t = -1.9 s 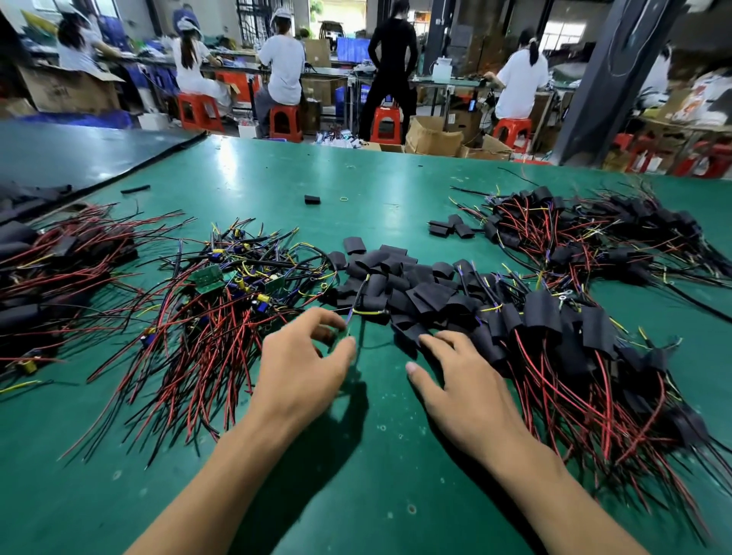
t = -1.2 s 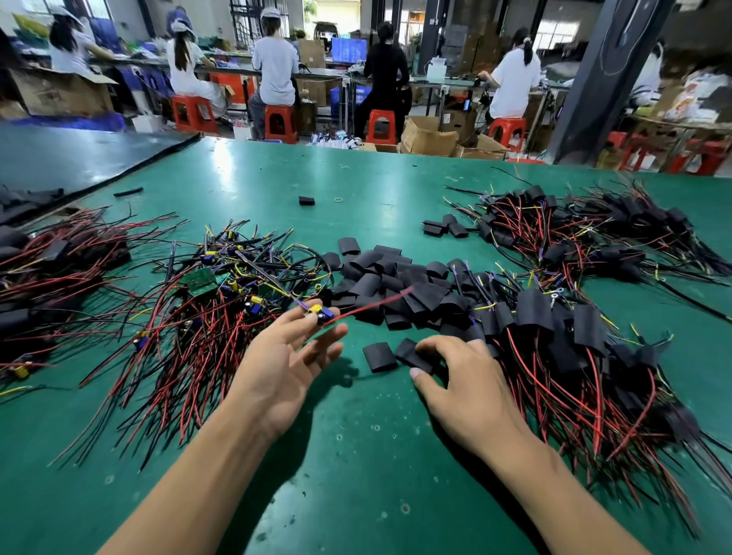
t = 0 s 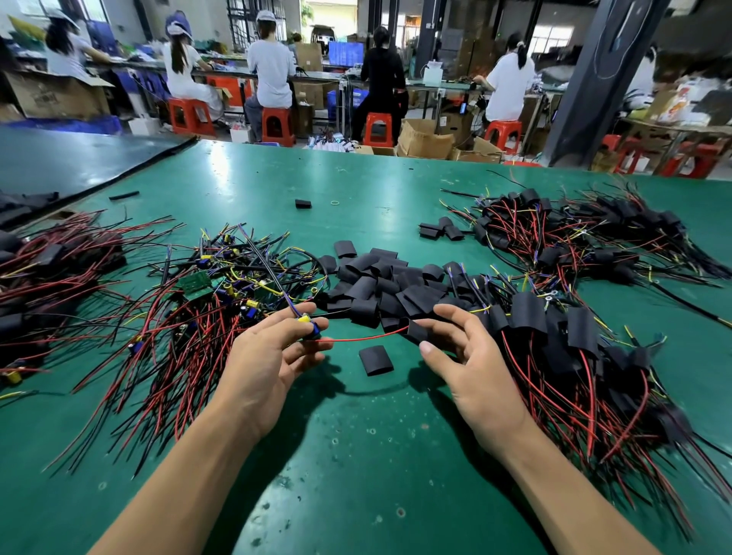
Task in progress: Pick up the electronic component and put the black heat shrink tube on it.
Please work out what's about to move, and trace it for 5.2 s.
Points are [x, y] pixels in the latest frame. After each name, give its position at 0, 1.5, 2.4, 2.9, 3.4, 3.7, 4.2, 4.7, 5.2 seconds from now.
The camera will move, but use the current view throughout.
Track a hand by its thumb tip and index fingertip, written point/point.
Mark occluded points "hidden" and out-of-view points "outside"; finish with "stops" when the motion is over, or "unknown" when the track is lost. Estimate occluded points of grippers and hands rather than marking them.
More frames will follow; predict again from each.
circuit board with red and black wires: [310, 327] [354, 331] [332, 315] [330, 321] [331, 323] [333, 326] [369, 329] [373, 322] [371, 322]
black heat shrink tube: [421, 332] [440, 342] [451, 330] [447, 322] [448, 323] [448, 322] [429, 322] [412, 324] [408, 332]
left hand: [312, 325]/[317, 307] [349, 335]/[353, 320] [323, 322]/[331, 314] [321, 326]/[333, 320] [321, 328]/[332, 325] [324, 329]/[335, 328] [366, 334]/[364, 328] [365, 330]/[366, 321] [361, 323]/[363, 325]
right hand: [419, 349]/[430, 312] [427, 354]/[433, 327] [431, 320]/[428, 321] [455, 314]/[427, 323] [454, 317]/[436, 329] [453, 315]/[426, 322] [434, 321]/[413, 317] [410, 335]/[395, 320] [404, 337]/[392, 326]

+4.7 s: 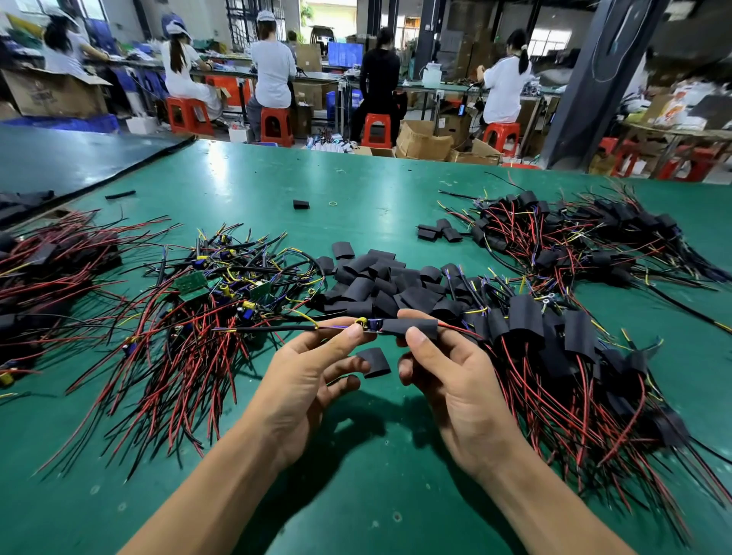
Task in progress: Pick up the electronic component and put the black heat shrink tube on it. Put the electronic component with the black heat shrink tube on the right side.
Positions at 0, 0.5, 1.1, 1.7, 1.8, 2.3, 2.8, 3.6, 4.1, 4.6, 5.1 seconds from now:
circuit board with red and black wires: [369, 325] [368, 324] [369, 325] [368, 331] [368, 330] [367, 333] [373, 341] [387, 351] [372, 348] [479, 295] [524, 291]
black heat shrink tube: [408, 327] [404, 335] [402, 334] [402, 337] [404, 336] [402, 338] [399, 345] [401, 351] [377, 348] [479, 295] [524, 291]
left hand: [362, 333]/[363, 324] [358, 326]/[360, 328] [361, 331]/[361, 322] [364, 340]/[360, 325] [367, 342]/[360, 326] [362, 343]/[363, 332] [366, 354]/[367, 337] [378, 357]/[385, 348] [358, 349]/[364, 342] [356, 341]/[365, 340] [350, 348]/[355, 349]
right hand: [406, 338]/[392, 323] [400, 339]/[389, 328] [395, 342]/[384, 322] [399, 346]/[387, 326] [402, 347]/[391, 322] [400, 350]/[388, 325] [394, 358]/[384, 329] [390, 353]/[376, 340] [392, 341]/[375, 335] [488, 297]/[471, 301] [528, 299]/[511, 286]

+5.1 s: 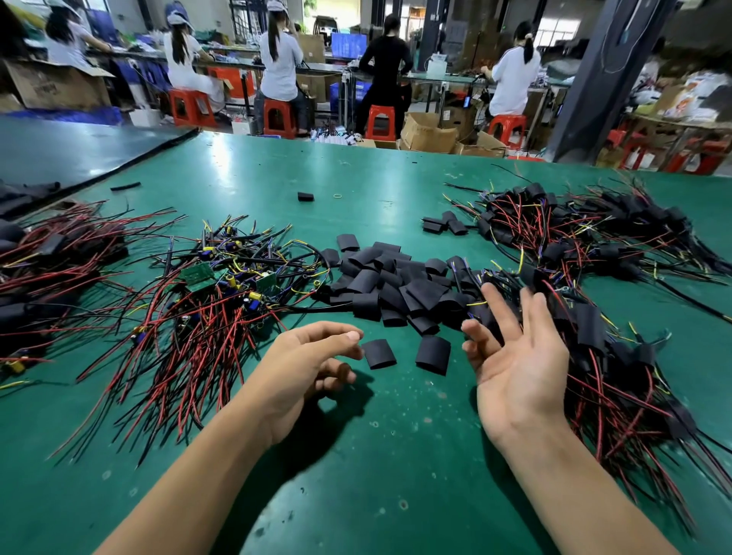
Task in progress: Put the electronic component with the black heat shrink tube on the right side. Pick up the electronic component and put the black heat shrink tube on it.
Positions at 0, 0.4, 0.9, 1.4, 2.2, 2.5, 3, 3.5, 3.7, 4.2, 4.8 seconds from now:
circuit board with red and black wires: [533, 283] [542, 308] stops
black heat shrink tube: [533, 283] [542, 308] stops
circuit board with red and black wires: [254, 300] [254, 300] [249, 305] [254, 307] [255, 308] [278, 321] [279, 327] [319, 353] [331, 362] [352, 329] [390, 346]
black heat shrink tube: [432, 354] [432, 354] [426, 358] [420, 362] [409, 370] [410, 371] [410, 369] [412, 369] [413, 366] [405, 384] [422, 361]
left hand: [357, 338]/[362, 340] [339, 332]/[340, 328] [265, 317]/[246, 296] [269, 319]/[258, 286] [262, 314]/[249, 299] [287, 324]/[289, 322] [280, 331]/[267, 313] [341, 340]/[319, 345] [360, 356]/[324, 358] [362, 319]/[370, 326] [408, 366]/[394, 337]
right hand: [538, 290]/[521, 277] [424, 325]/[467, 276] [409, 365]/[416, 325] [437, 322]/[473, 293] [393, 373]/[398, 346] [393, 374]/[398, 346] [393, 374]/[397, 349] [392, 373]/[400, 343] [388, 374]/[412, 334] [396, 393]/[399, 350] [399, 370]/[408, 345]

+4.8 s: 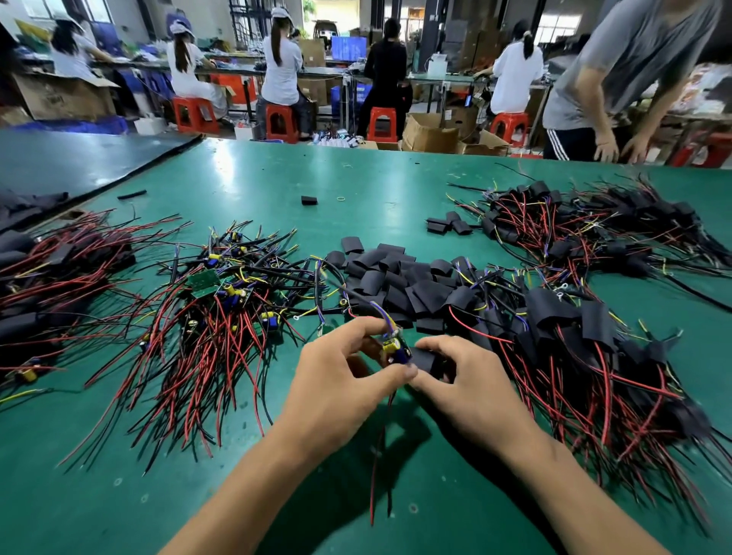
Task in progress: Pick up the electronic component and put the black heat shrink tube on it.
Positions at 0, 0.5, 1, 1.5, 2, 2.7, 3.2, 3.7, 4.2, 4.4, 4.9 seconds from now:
circuit board with red and black wires: [395, 349] [346, 327] [310, 303] [291, 296] [292, 294] [292, 291] [290, 291] [296, 293] [290, 291] stops
black heat shrink tube: [428, 363] [415, 359] [436, 330] [436, 331] [432, 328] [428, 328] [427, 328] [443, 314] [436, 320] stops
left hand: [414, 368]/[399, 339] [344, 325]/[339, 333] [307, 306]/[306, 307] [291, 299]/[294, 302] [292, 297]/[295, 301] [290, 295]/[293, 298] [287, 290]/[294, 294] [293, 293]/[300, 300] [285, 289]/[295, 293] stops
right hand: [405, 372]/[413, 347] [404, 377]/[409, 338] [426, 344]/[431, 322] [426, 345]/[431, 321] [424, 342]/[430, 311] [420, 347]/[425, 312] [415, 347]/[423, 308] [438, 331]/[425, 302] [430, 340]/[429, 302] [425, 342]/[426, 302] [423, 341]/[417, 306]

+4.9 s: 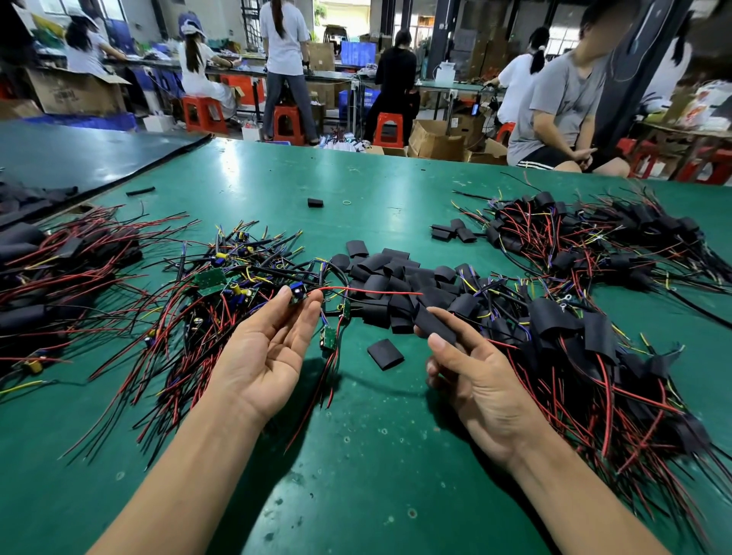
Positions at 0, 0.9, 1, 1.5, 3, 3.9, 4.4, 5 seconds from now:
circuit board with red and black wires: [297, 293] [302, 296] [302, 296] [307, 301] [351, 332] [383, 330] [397, 330] [397, 324]
black heat shrink tube: [436, 326] [443, 316] [441, 316] [446, 326] [435, 326] [464, 311] [471, 311] [470, 312]
left hand: [292, 291]/[303, 295] [298, 296]/[305, 302] [298, 297]/[303, 302] [305, 300]/[310, 306] [341, 316]/[360, 355] [374, 333]/[370, 327] [390, 344]/[380, 328] [392, 354]/[387, 325]
right hand: [428, 348]/[423, 312] [443, 332]/[434, 305] [440, 333]/[433, 306] [440, 341]/[437, 309] [449, 321]/[427, 319] [473, 309]/[467, 313] [474, 313]/[473, 310] [477, 304]/[487, 328]

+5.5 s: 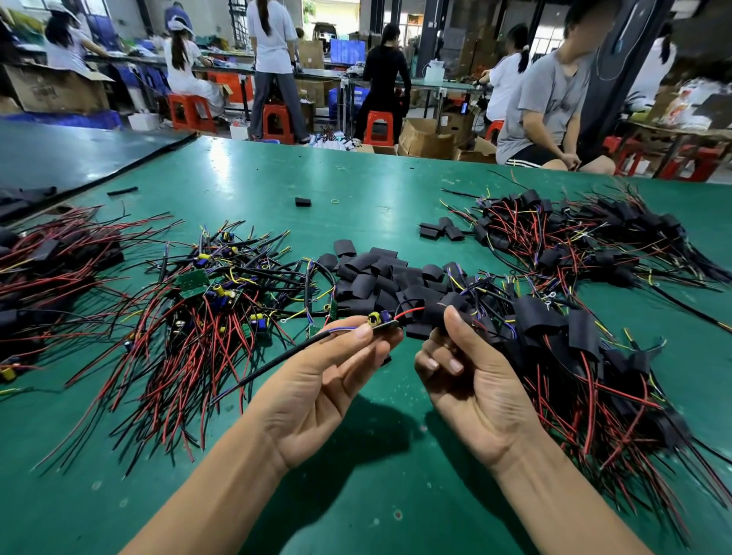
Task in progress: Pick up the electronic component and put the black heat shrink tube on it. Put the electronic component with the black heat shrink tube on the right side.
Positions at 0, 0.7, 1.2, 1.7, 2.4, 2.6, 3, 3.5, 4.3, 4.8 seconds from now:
circuit board with red and black wires: [382, 320] [393, 337] [392, 332] [392, 337] [400, 340] [384, 356] [476, 296] hidden hidden hidden
black heat shrink tube: [441, 315] [435, 324] [425, 329] [412, 335] [404, 340] [386, 356] [476, 296] hidden hidden hidden
circuit board with red and black wires: [314, 336] [314, 336] [314, 336] hidden hidden hidden hidden [309, 349] [408, 324] [392, 330]
black heat shrink tube: [372, 355] [372, 355] [372, 355] [372, 355] [372, 355] [372, 355] [372, 355] [372, 355] [410, 378] [398, 381]
left hand: [369, 339]/[371, 325] [385, 353]/[382, 344] [384, 352]/[382, 334] [390, 354]/[379, 338] [380, 351]/[374, 340] [363, 357]/[365, 344] [365, 350]/[358, 345] [336, 354]/[320, 343] [374, 368]/[370, 370] [367, 343]/[375, 349]
right hand: [454, 316]/[457, 319] [462, 320]/[436, 308] [424, 320]/[426, 335] [417, 326]/[401, 344] [383, 348]/[381, 342] [368, 366]/[365, 355] [474, 303]/[459, 298] [502, 298]/[462, 302] [383, 381]/[410, 377] [404, 344]/[387, 330]

